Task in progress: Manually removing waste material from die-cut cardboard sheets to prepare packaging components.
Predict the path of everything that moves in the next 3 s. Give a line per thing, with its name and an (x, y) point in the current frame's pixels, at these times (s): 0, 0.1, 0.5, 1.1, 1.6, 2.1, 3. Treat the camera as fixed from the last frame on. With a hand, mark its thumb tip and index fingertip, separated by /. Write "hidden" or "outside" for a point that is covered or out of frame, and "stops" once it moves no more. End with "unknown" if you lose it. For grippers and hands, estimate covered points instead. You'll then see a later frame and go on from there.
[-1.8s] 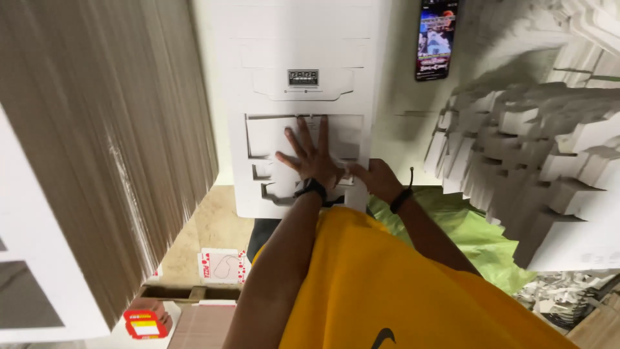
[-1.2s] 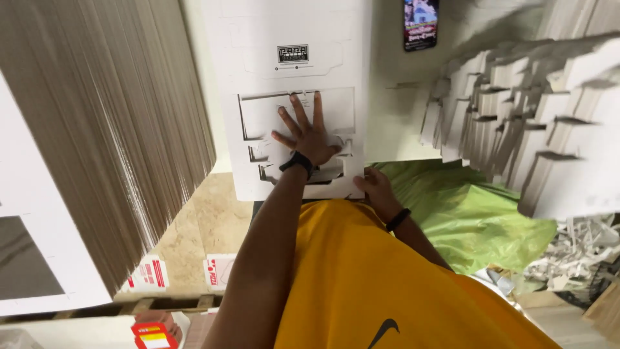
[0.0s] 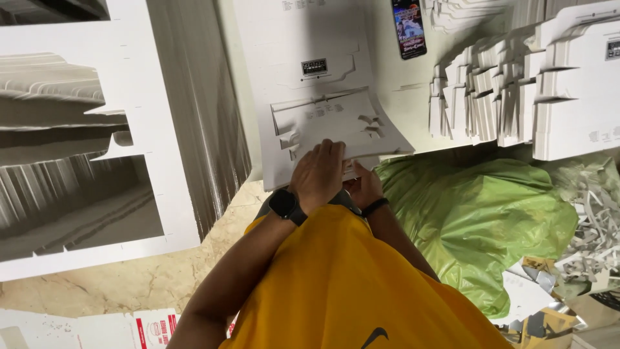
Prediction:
stack of white die-cut cardboard sheets: (316, 83) (316, 83) (316, 86) (318, 86) (332, 88) (572, 5) outside
bunch of white box blanks with black logo: (325, 134) (325, 132) (473, 223) outside outside hidden hidden
left hand: (343, 163)/(339, 153) (345, 161)/(341, 142) (341, 190)/(342, 159) (329, 193)/(333, 175) (342, 187)/(343, 171) (589, 24)/(546, 56) unknown
right hand: (354, 166)/(355, 164) (361, 169)/(361, 168) (499, 251)/(510, 241) outside outside outside/(581, 158) (458, 118)/(472, 85)

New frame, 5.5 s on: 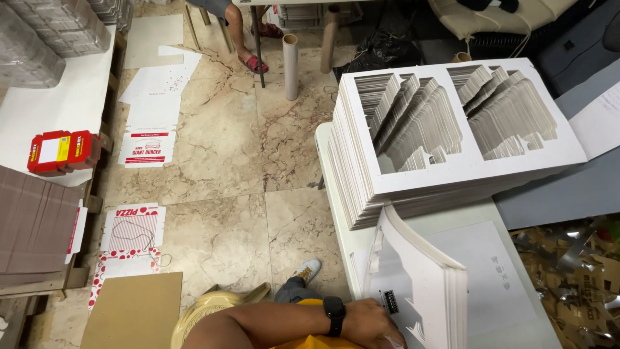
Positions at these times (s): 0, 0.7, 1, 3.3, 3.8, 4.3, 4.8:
stack of white die-cut cardboard sheets: (417, 286) (371, 298) (337, 337) (343, 243) (331, 253) (346, 265) (463, 274)
left hand: (391, 348)/(403, 346) outside/(370, 346) (344, 343)/outside (354, 275)/(356, 266) (354, 280)/(351, 279) (345, 253)/(347, 262) (448, 275)/(465, 271)

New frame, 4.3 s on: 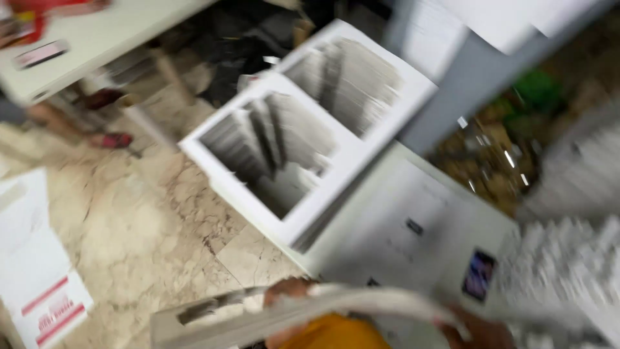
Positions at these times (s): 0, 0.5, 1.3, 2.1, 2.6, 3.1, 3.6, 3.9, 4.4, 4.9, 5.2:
stack of white die-cut cardboard sheets: (325, 305) (414, 242) (430, 233) (401, 240) (401, 242) (404, 241) (405, 236) (403, 238) stops
left hand: (316, 298)/(324, 301) (403, 264)/(413, 247) (423, 237)/(437, 228) (334, 267)/(335, 248) (341, 258)/(332, 251) (347, 265)/(337, 257) (352, 254)/(343, 251) (350, 253)/(342, 252) (349, 256)/(335, 252) (344, 258)/(329, 258) (339, 264)/(329, 264)

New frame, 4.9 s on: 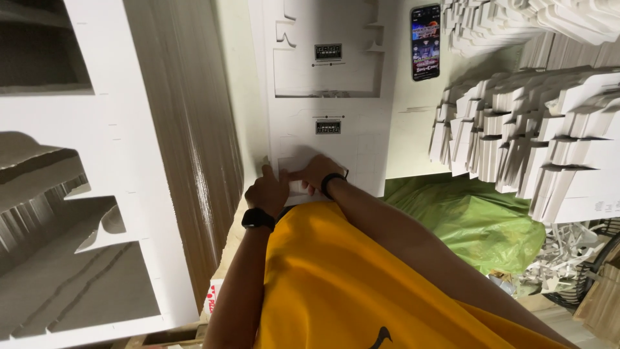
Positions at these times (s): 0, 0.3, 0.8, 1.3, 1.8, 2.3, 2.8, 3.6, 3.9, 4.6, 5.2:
left hand: (284, 171)/(272, 176) (284, 176)/(277, 179) (288, 192)/(289, 192) (276, 208)/(295, 199) (290, 203)/(312, 204) (281, 206)/(301, 201) (286, 189)/(263, 183) (279, 185)/(261, 177) (351, 186)/(339, 143) (351, 185)/(369, 134) (277, 132)/(261, 110)
right hand: (285, 179)/(302, 189) (285, 179)/(300, 189) (282, 182)/(305, 193) (326, 190)/(344, 196) (325, 189)/(342, 195) (327, 187)/(344, 194) (332, 181)/(346, 187) (374, 181)/(362, 186) (379, 181)/(365, 186) (372, 177)/(369, 192) (367, 193)/(382, 179)

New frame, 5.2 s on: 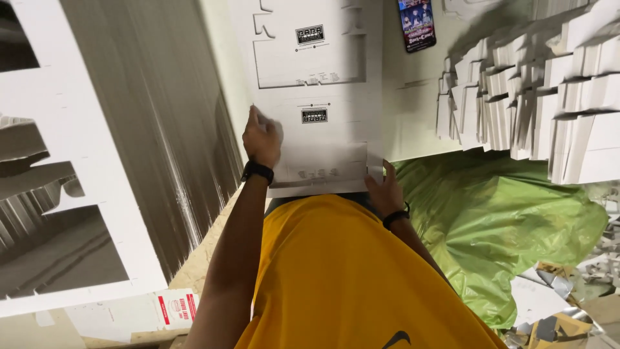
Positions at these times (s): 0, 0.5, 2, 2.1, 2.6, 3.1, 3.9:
left hand: (269, 123)/(251, 102) (311, 104)/(304, 74) (304, 113)/(303, 97) (307, 109)/(301, 98) (301, 97)/(298, 100) (297, 117)/(296, 95) (300, 121)/(305, 100)
right hand: (364, 175)/(382, 161) (365, 174)/(382, 161) (306, 112)/(310, 138) (307, 111)/(311, 137) (306, 112)/(310, 135) (303, 112)/(309, 132) (301, 120)/(305, 140)

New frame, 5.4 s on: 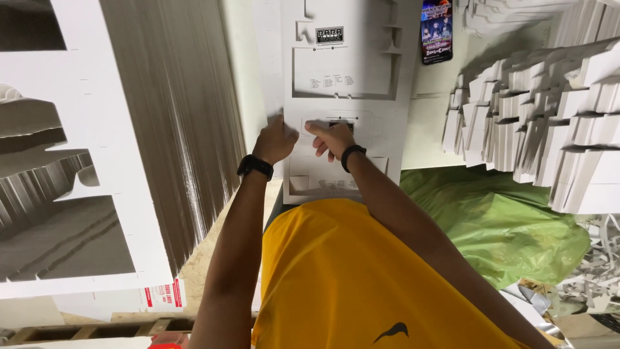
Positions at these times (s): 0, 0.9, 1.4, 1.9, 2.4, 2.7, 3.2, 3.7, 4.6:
left hand: (302, 130)/(291, 117) (291, 138)/(285, 128) (293, 141)/(282, 126) (292, 148)/(278, 139) (291, 151)/(282, 141) (291, 153)/(283, 143) (299, 157)/(287, 144) (299, 145)/(280, 141) (293, 145)/(281, 140)
right hand: (306, 126)/(313, 145) (294, 142)/(307, 160) (296, 140)/(308, 157) (295, 146)/(311, 161) (295, 142)/(309, 158) (297, 144)/(309, 158) (297, 144)/(308, 158) (307, 155)/(315, 166) (387, 125)/(394, 116)

